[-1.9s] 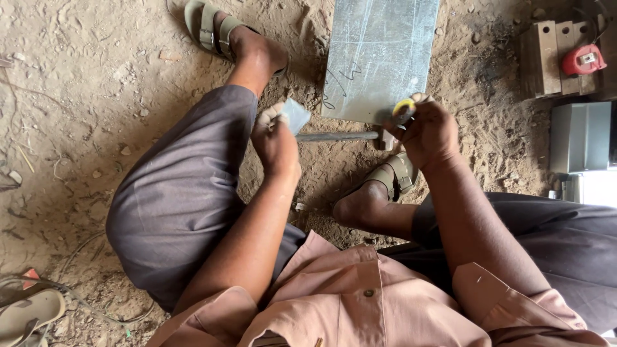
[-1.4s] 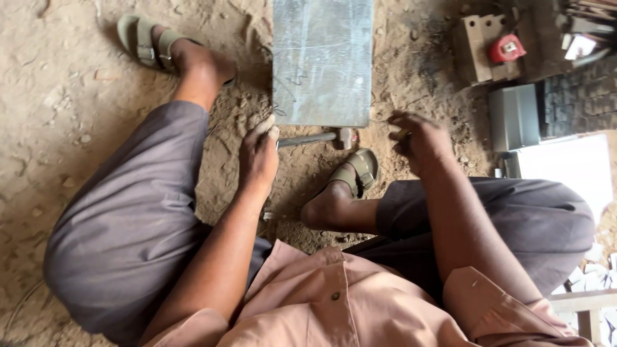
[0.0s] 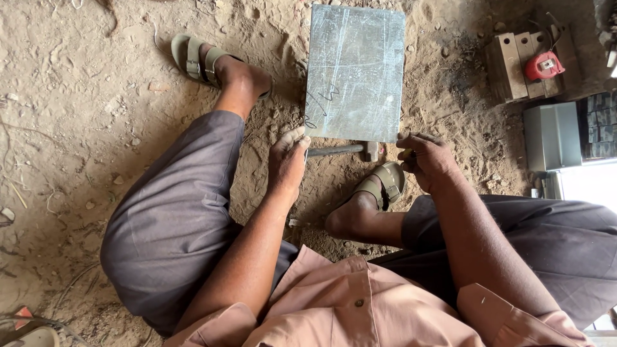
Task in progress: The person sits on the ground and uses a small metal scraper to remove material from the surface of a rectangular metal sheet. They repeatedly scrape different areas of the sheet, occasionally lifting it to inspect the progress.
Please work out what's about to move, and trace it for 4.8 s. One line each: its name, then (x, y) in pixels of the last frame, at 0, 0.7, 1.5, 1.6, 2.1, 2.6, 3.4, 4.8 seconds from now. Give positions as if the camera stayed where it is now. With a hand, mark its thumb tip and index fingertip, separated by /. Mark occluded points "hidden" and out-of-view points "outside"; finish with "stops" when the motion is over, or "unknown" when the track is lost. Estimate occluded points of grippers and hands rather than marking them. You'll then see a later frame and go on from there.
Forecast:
large rectangular metal sheet: (355, 73) (354, 82) (348, 85) (348, 86) (337, 83) (342, 82) (347, 81) (352, 73)
yellowish tape roll: (409, 159) (406, 163) (354, 144) (337, 145) (327, 141) (327, 143) (398, 108) (348, 154)
left hand: (305, 139)/(303, 128) (308, 145)/(304, 150) (303, 145)/(303, 140) (302, 145)/(301, 141) (298, 161)/(296, 150) (301, 157)/(296, 153) (285, 144)/(289, 145) (308, 133)/(312, 129)
right hand: (401, 142)/(401, 138) (395, 151)/(396, 153) (353, 146)/(353, 139) (329, 160)/(335, 136) (315, 159)/(319, 127) (315, 158)/(316, 128) (399, 107)/(399, 94) (339, 141)/(335, 130)

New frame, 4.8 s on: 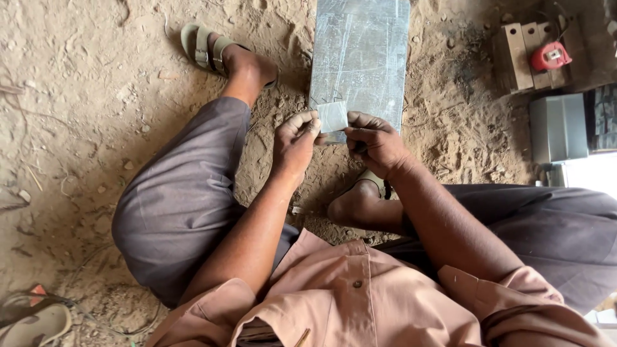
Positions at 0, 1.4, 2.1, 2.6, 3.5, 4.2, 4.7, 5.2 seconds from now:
small square metal piece: (333, 117) (325, 110) (327, 117) (326, 126) hidden hidden hidden (282, 134)
yellowish tape roll: (357, 143) (350, 125) (351, 126) (350, 130) (341, 130) (346, 123) (360, 102) (317, 106)
left hand: (317, 121)/(321, 117) (322, 124)/(315, 121) (321, 129)/(316, 122) (318, 127)/(317, 110) (309, 144)/(309, 138) (314, 142)/(306, 133) (321, 129)/(310, 145) (316, 123)/(317, 146)
right hand: (348, 130)/(344, 118) (345, 132)/(346, 112) (334, 137)/(345, 100) (338, 144)/(340, 106) (330, 146)/(331, 115) (335, 133)/(336, 112) (354, 107)/(355, 99) (310, 108)/(307, 106)

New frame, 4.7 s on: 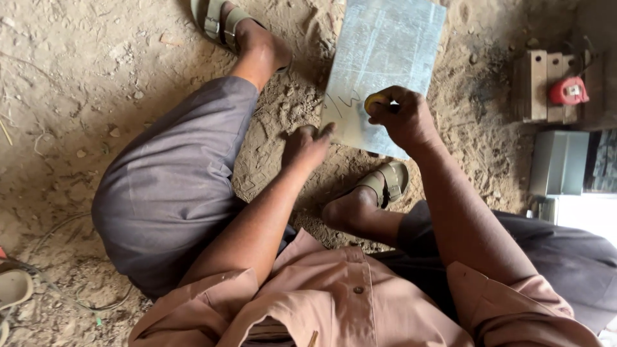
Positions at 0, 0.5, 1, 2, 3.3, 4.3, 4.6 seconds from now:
large rectangular metal sheet: (385, 77) (374, 58) (378, 60) (376, 70) (399, 81) (389, 97) (393, 98)
small square metal piece: hidden (289, 127) (295, 124) (291, 133) (330, 124) (333, 120) (338, 122)
yellowish tape roll: (378, 105) (333, 103) (322, 100) (353, 129) hidden hidden (447, 122)
left hand: (332, 127)/(317, 141) (327, 121)/(325, 144) (329, 123)/(320, 140) (328, 125)/(325, 151) (324, 117)/(323, 123) (323, 116)/(329, 122) (328, 118)/(333, 123)
right hand: (371, 109)/(373, 101) (325, 104)/(321, 101) (320, 105)/(314, 101) (352, 121)/(352, 128) (391, 143)/(384, 154) (444, 113)/(453, 107) (446, 116)/(468, 102)

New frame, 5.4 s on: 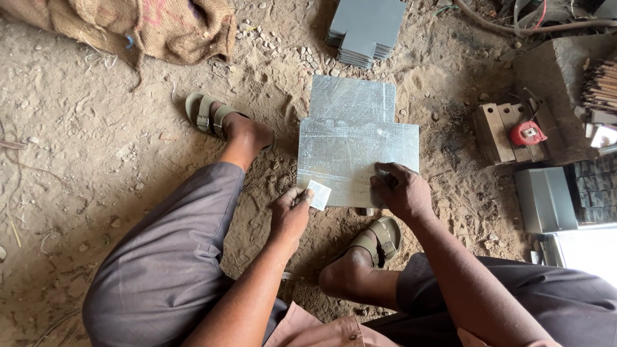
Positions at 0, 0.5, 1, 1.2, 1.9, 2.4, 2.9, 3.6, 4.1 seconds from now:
yellowish tape roll: (385, 181) (385, 181) (386, 181) (386, 182) (380, 181) (382, 180) (382, 178) (330, 195) (333, 195)
left hand: (310, 192)/(314, 195) (310, 190)/(314, 194) (311, 191)/(314, 193) (310, 190)/(314, 192) (308, 190)/(311, 192) (308, 190)/(311, 191) (309, 190)/(313, 194) (307, 191)/(309, 194) (288, 210)/(284, 202)
right hand: (374, 179)/(378, 166) (375, 178)/(380, 166) (376, 179)/(380, 166) (376, 178)/(380, 166) (371, 176)/(376, 164) (372, 174)/(376, 164) (372, 174)/(376, 164) (318, 207)/(323, 187) (318, 206)/(320, 180)

